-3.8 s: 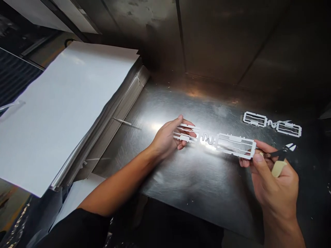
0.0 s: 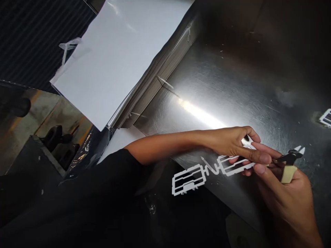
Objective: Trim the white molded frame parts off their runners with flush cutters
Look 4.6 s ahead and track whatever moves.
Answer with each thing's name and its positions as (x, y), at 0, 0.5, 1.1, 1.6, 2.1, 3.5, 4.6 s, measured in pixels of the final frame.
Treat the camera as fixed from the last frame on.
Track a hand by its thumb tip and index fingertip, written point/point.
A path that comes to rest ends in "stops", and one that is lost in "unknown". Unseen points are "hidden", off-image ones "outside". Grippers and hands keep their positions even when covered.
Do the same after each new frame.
flush cutters with cream handles: (290, 163) outside (324, 180) (322, 178) (330, 179) (299, 177) hidden
white molded frame with runner: (230, 165) (279, 171) (273, 170) (271, 170) (276, 168) (263, 156) hidden
white molded frame: (189, 180) (212, 183) (210, 176) (210, 179) (215, 188) (259, 130) (236, 106)
left hand: (277, 167)/(260, 147) (270, 159)/(270, 160) (260, 169)/(263, 167) (253, 169)/(257, 170) (257, 174)/(261, 163) (278, 132)/(257, 132) (259, 111)/(244, 100)
right hand: (250, 163)/(253, 146) (296, 172)/(304, 153) (289, 171)/(302, 154) (287, 172)/(299, 155) (298, 166)/(304, 150) (268, 163)/(273, 162) unknown

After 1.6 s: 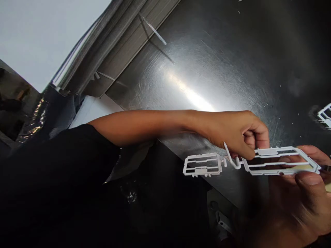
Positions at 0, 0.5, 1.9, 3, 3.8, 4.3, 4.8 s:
flush cutters with cream handles: (325, 174) outside (294, 168) hidden hidden hidden outside
white molded frame with runner: (273, 162) (279, 160) (266, 146) hidden hidden hidden (317, 150)
white molded frame: (203, 165) (208, 175) (274, 116) (260, 78) hidden hidden hidden
left hand: (254, 159)/(261, 161) (261, 166)/(266, 154) (301, 120)/(268, 119) (303, 86)/(268, 74) unknown
right hand: (289, 165)/(302, 148) (305, 160)/(308, 144) (266, 153)/(269, 152) unknown

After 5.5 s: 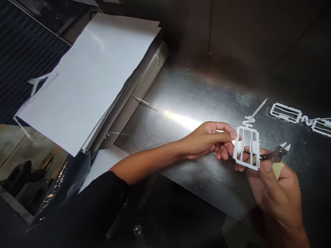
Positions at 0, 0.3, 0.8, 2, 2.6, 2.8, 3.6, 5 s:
flush cutters with cream handles: (278, 158) (272, 157) hidden (257, 154) (283, 161) (290, 158) (253, 149) (252, 149)
white molded frame with runner: (248, 146) (244, 142) (247, 142) (229, 125) (237, 140) (241, 137) (233, 130) (234, 135)
left hand: (249, 139)/(234, 140) (248, 135)/(233, 137) (249, 142)/(242, 143) (233, 120)/(228, 124) (233, 119)/(240, 137) (244, 150)/(235, 141) (241, 132)/(226, 125) (244, 138)/(227, 130)

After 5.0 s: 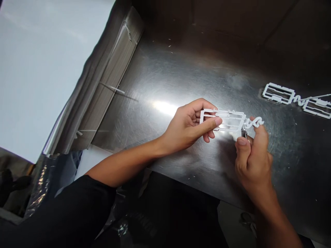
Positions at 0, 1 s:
flush cutters with cream handles: (244, 134) (234, 131)
white molded frame with runner: (224, 121) (189, 91)
left hand: (236, 122)/(216, 116) (199, 103)/(206, 101)
right hand: (239, 136)/(249, 116) (228, 141)/(237, 128)

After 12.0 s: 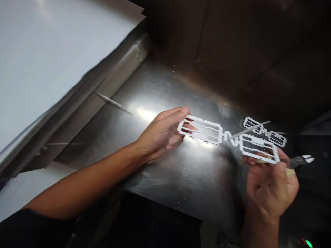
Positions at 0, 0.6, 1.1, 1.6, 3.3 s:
flush cutters with cream handles: (295, 164) (309, 175) (301, 187) (294, 199) hidden
white molded frame pair on runner: (230, 138) (232, 144) (217, 144) (213, 142) (223, 138)
left hand: (201, 107)/(190, 123) (203, 111)/(190, 125) (188, 109)/(190, 118) (191, 100)/(187, 116) (191, 104)/(190, 116)
right hand: (282, 162)/(277, 150) (298, 183)/(284, 161) unknown

